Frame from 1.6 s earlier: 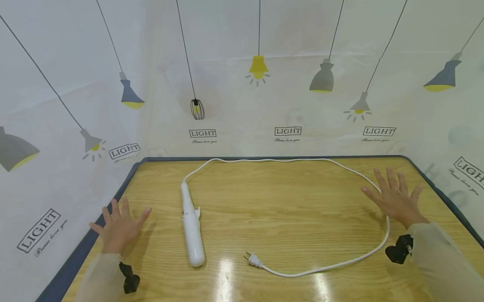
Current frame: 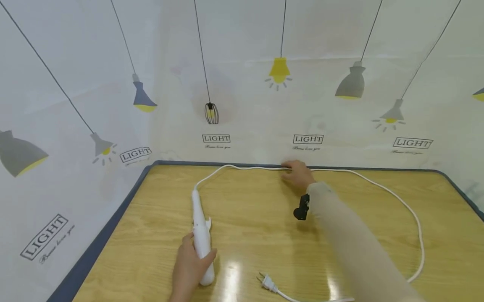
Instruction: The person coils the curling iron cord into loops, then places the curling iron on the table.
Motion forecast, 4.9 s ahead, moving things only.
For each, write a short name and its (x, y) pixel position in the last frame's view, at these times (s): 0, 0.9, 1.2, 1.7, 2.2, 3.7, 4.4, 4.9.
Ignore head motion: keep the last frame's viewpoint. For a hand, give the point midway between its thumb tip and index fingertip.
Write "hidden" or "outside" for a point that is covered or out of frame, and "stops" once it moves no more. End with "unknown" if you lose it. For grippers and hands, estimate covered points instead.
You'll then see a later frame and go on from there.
white curling iron with cord: (200, 233) (197, 223) (195, 210) (201, 181) (220, 165) (269, 224) (268, 228) (262, 208)
left hand: (206, 236) (198, 232) (194, 219) (198, 192) (214, 173) (249, 224) (249, 224) (246, 208)
right hand: (280, 169) (288, 167) (299, 167) (321, 182) (341, 201) (314, 185) (346, 158) (362, 178)

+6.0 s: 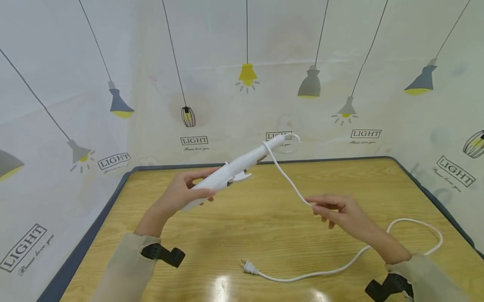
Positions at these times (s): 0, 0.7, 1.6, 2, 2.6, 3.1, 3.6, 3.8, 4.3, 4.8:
white curling iron with cord: (232, 170) (247, 195) (251, 225) (247, 215) (249, 215) (248, 217) (235, 187) (232, 181) (238, 174) (241, 180)
left hand: (220, 178) (228, 199) (231, 221) (231, 215) (234, 214) (233, 216) (225, 194) (223, 189) (226, 183) (225, 189)
right hand: (308, 201) (300, 188) (300, 164) (306, 156) (296, 153) (287, 150) (294, 172) (298, 182) (290, 195) (288, 183)

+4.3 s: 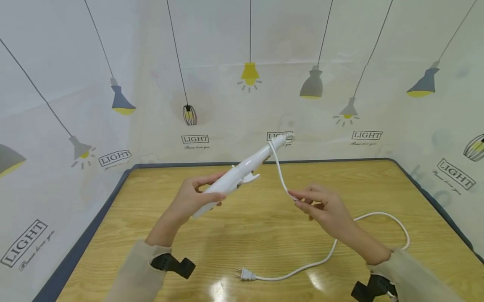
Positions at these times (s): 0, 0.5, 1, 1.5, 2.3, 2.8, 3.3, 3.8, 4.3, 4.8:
white curling iron with cord: (239, 174) (243, 179) (250, 201) (251, 216) (253, 219) (247, 199) (235, 177) (233, 171) (244, 181) (253, 203)
left hand: (228, 182) (226, 188) (232, 204) (231, 216) (234, 218) (232, 204) (223, 187) (220, 183) (227, 192) (234, 208)
right hand: (291, 195) (289, 183) (288, 177) (288, 176) (290, 185) (291, 183) (295, 184) (296, 190) (292, 185) (285, 174)

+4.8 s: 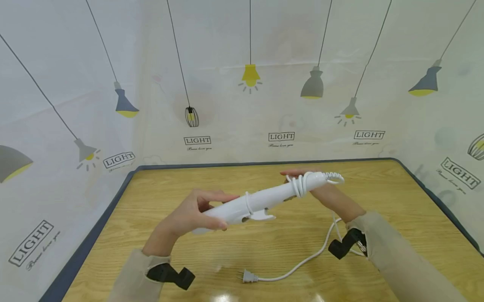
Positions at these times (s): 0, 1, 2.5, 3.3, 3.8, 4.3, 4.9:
white curling iron with cord: (254, 203) (256, 227) (247, 180) (256, 207) (257, 233) (257, 218) (248, 192)
left hand: (234, 208) (237, 223) (230, 190) (236, 210) (235, 227) (240, 220) (234, 200)
right hand: (286, 175) (287, 180) (289, 186) unknown

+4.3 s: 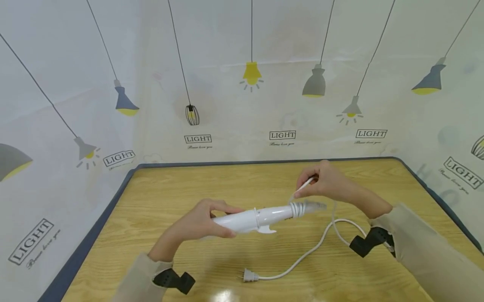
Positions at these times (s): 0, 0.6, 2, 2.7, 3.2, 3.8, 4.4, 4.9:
white curling iron with cord: (259, 218) (249, 192) (256, 210) (255, 232) (258, 220) (250, 195) (241, 181) (236, 173)
left hand: (241, 219) (235, 200) (234, 213) (234, 228) (241, 220) (233, 203) (227, 191) (223, 185)
right hand: (294, 193) (284, 184) (290, 185) (286, 190) (285, 199) (284, 184) (286, 185) (291, 189)

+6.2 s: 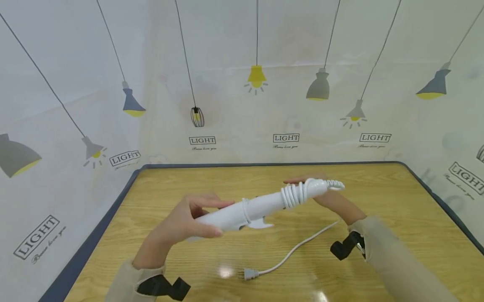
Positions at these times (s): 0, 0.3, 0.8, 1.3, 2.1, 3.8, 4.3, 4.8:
white curling iron with cord: (253, 209) (255, 231) (258, 240) (255, 225) (239, 181) (251, 204) (254, 223) (259, 232)
left hand: (230, 214) (232, 228) (236, 235) (239, 225) (225, 193) (229, 211) (231, 224) (237, 229)
right hand: (291, 184) (287, 179) (289, 173) (290, 178) (293, 194) unknown

